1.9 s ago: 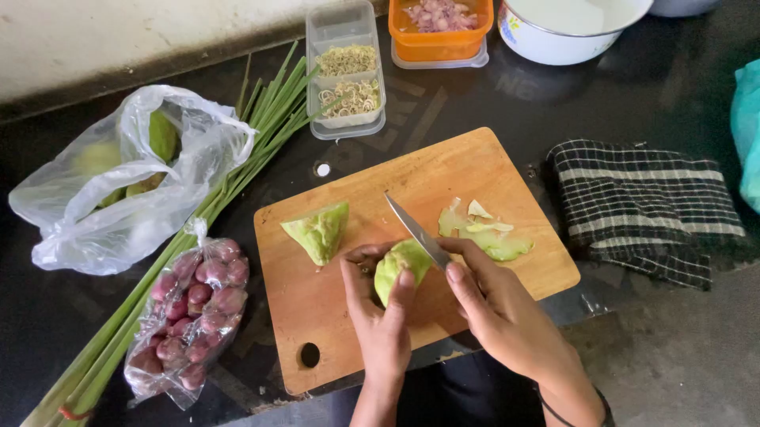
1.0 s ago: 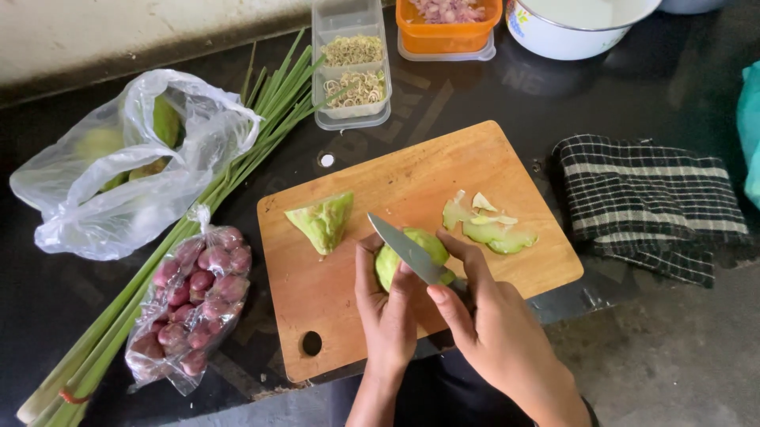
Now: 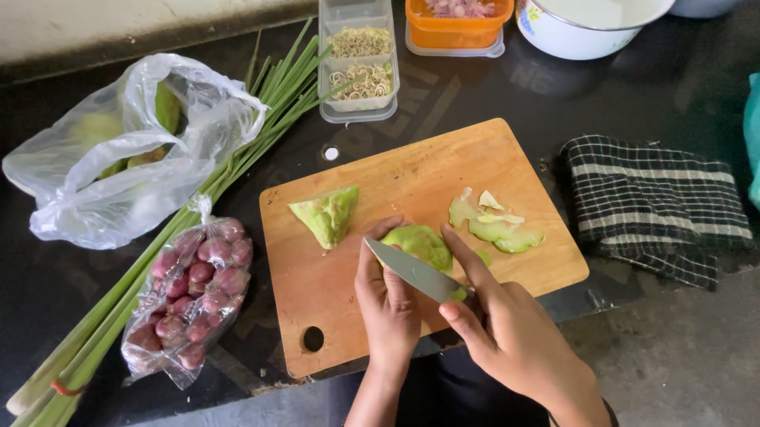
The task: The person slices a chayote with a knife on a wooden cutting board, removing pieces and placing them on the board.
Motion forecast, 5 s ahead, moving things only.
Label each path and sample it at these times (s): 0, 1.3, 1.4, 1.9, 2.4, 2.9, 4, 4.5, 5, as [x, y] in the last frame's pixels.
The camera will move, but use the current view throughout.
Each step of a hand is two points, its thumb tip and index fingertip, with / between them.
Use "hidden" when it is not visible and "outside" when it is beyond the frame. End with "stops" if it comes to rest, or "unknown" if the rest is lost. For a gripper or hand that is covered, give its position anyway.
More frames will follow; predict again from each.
kitchen knife: [432, 282] [436, 236] [439, 236] [437, 255] [422, 277] [413, 261] [416, 259] [444, 220] [428, 271]
rounded green chayote half: [417, 251] [424, 259] [417, 255] [417, 248] [414, 243] [424, 249] [422, 251] [430, 263] [420, 245]
left hand: [395, 253]/[398, 222] [405, 261]/[411, 237] [385, 254]/[400, 232] [383, 252]/[392, 223] [390, 246]/[388, 211] [398, 251]/[403, 223] [391, 253]/[399, 225] [411, 266]/[411, 230] [400, 250]/[391, 211]
right hand: [439, 302]/[448, 224] [441, 253]/[457, 256] [454, 247]/[447, 254] [442, 268]/[440, 231] [423, 297]/[449, 220] [417, 285]/[451, 235] [423, 279]/[445, 239] [454, 235]/[459, 255] [434, 293]/[443, 220]

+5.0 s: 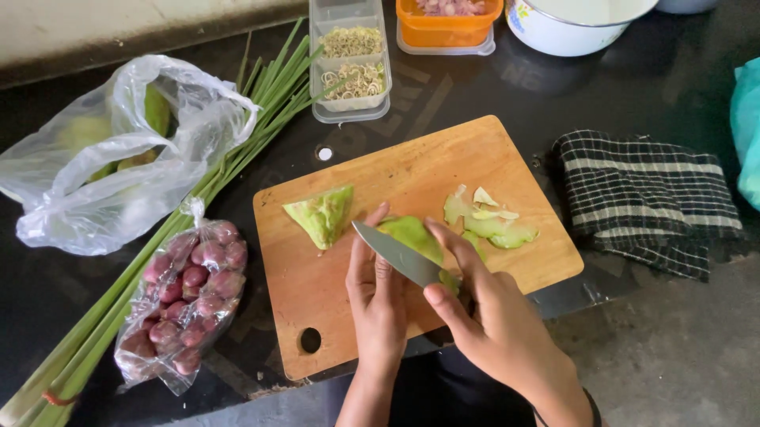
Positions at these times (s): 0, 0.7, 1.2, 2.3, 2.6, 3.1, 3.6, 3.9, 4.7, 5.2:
kitchen knife: [420, 269] [416, 276] [413, 273] [426, 257] [424, 263] [423, 268] [419, 252] [418, 256] [434, 244] [411, 276]
rounded green chayote half: [412, 243] [412, 245] [415, 247] [413, 237] [413, 239] [417, 244] [425, 246] [425, 248] [412, 260] [409, 256]
left hand: [391, 249]/[383, 210] [395, 243]/[394, 220] [398, 246]/[399, 225] [392, 247]/[376, 217] [393, 247]/[384, 214] [402, 257]/[390, 222] [407, 262]/[398, 226] [404, 262]/[396, 221] [390, 263]/[392, 225] [371, 274]/[385, 225]
right hand: [426, 290]/[435, 218] [419, 298]/[435, 215] [413, 296]/[437, 218] [419, 274]/[438, 218] [419, 281]/[438, 217] [425, 288]/[443, 216] [424, 271]/[451, 231] [420, 277]/[452, 245] [443, 256]/[443, 252] [413, 297]/[433, 228]

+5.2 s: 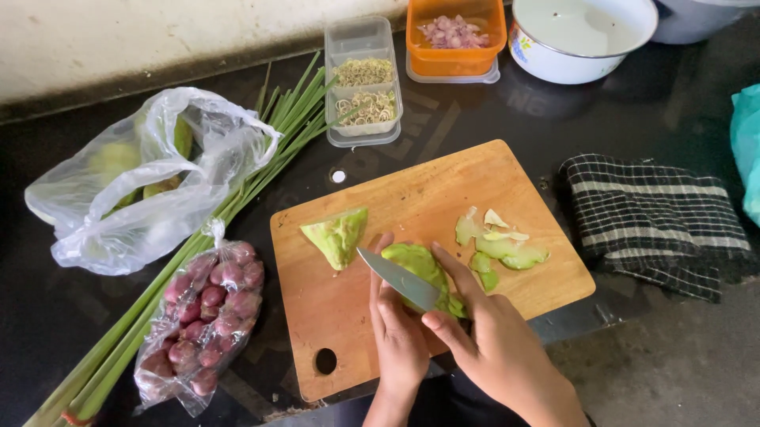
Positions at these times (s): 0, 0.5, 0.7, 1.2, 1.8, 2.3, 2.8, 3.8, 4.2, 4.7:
kitchen knife: [419, 292] [416, 278] [416, 275] [408, 275] [411, 270] [401, 273] [407, 268] [441, 260] [457, 253] [438, 278]
rounded green chayote half: [417, 273] [423, 275] [423, 274] [414, 276] [410, 280] [405, 274] [403, 275] [401, 272] [407, 265] [415, 265]
left hand: [381, 290]/[393, 243] [386, 284]/[392, 240] [386, 284]/[392, 240] [383, 284]/[396, 242] [382, 287]/[382, 240] [364, 281]/[371, 239] [372, 286]/[375, 236] [361, 272]/[369, 233] [384, 264]/[374, 225] [449, 288]/[383, 230]
right hand: [422, 312]/[440, 246] [421, 296]/[440, 250] [420, 291]/[438, 256] [411, 296]/[428, 247] [420, 290]/[421, 252] [417, 299]/[423, 242] [423, 286]/[419, 254] [462, 252]/[442, 224] [479, 252]/[462, 213] [444, 296]/[441, 251]

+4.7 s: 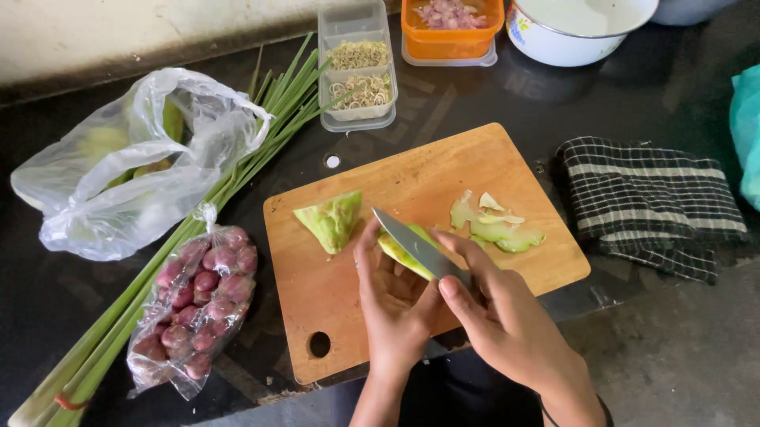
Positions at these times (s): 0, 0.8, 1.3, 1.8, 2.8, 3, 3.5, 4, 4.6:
kitchen knife: [437, 263] [430, 276] [425, 280] [419, 268] [415, 275] [409, 269] [425, 237] [418, 274] [422, 275]
left hand: [447, 273]/[381, 215] [416, 267]/[379, 218] [416, 269]/[392, 218] [412, 279]/[387, 224] [384, 258]/[391, 232] [381, 259]/[394, 237] [379, 252]/[392, 234] [370, 257]/[381, 235] [386, 244]/[404, 225]
right hand: [443, 281]/[439, 237] [431, 296]/[446, 219] [428, 299]/[444, 222] [411, 288]/[439, 224] [419, 297]/[434, 224] [414, 291]/[434, 228] [433, 254]/[433, 253] [424, 294]/[426, 227] [429, 300]/[441, 228]

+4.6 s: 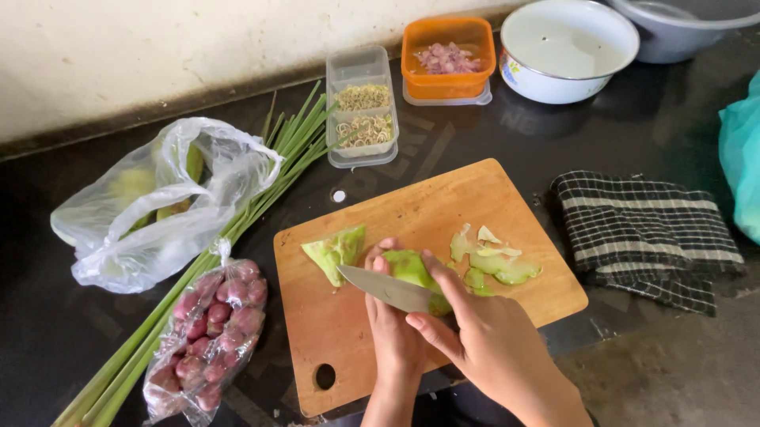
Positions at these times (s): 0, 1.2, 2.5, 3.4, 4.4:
kitchen knife: [410, 297] [408, 271] [400, 278] [423, 264] [422, 264]
rounded green chayote half: [412, 276] [404, 293] [411, 303] [398, 293] [394, 285]
left hand: [376, 267]/[394, 248] [375, 282]/[382, 263] [384, 284]/[393, 266] [396, 306]/[375, 263] [391, 283]/[369, 248]
right hand: [417, 322]/[428, 250] [422, 291]/[418, 277] [407, 299]/[427, 279] [442, 268]/[419, 265] [437, 293]/[424, 264]

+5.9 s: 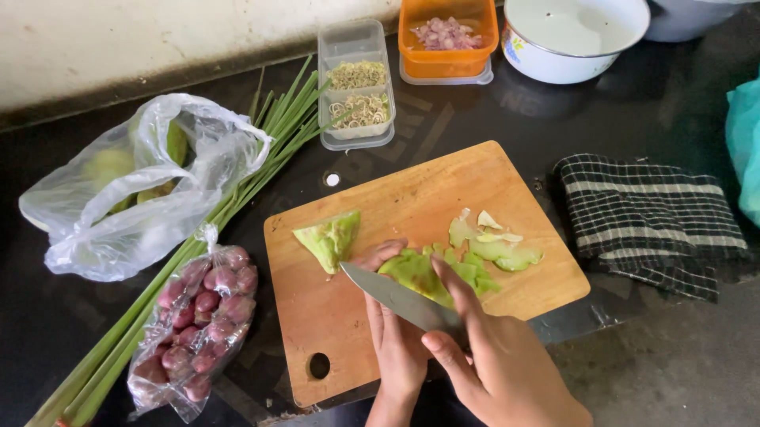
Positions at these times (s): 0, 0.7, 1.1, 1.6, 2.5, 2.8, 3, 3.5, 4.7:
kitchen knife: [427, 313] [416, 301] [422, 275] [427, 309] [426, 279] [440, 259] [438, 278] [420, 313] [420, 296]
rounded green chayote half: [416, 278] [418, 277] [423, 287] [421, 283] [432, 307] [430, 293] [423, 289] [425, 277] [435, 286]
left hand: [386, 284]/[396, 249] [390, 287]/[408, 255] [399, 282]/[412, 255] [384, 301]/[396, 257] [413, 298]/[417, 262] [402, 288]/[410, 262] [390, 280]/[399, 248] [393, 272]/[411, 248] [420, 286]/[427, 261]
right hand: [427, 337]/[441, 255] [413, 324]/[442, 259] [424, 298]/[454, 280] [431, 330]/[442, 255] [436, 299]/[467, 290] [455, 279]/[461, 288] [449, 296]/[446, 264] [424, 339]/[443, 252] [424, 317]/[451, 270]

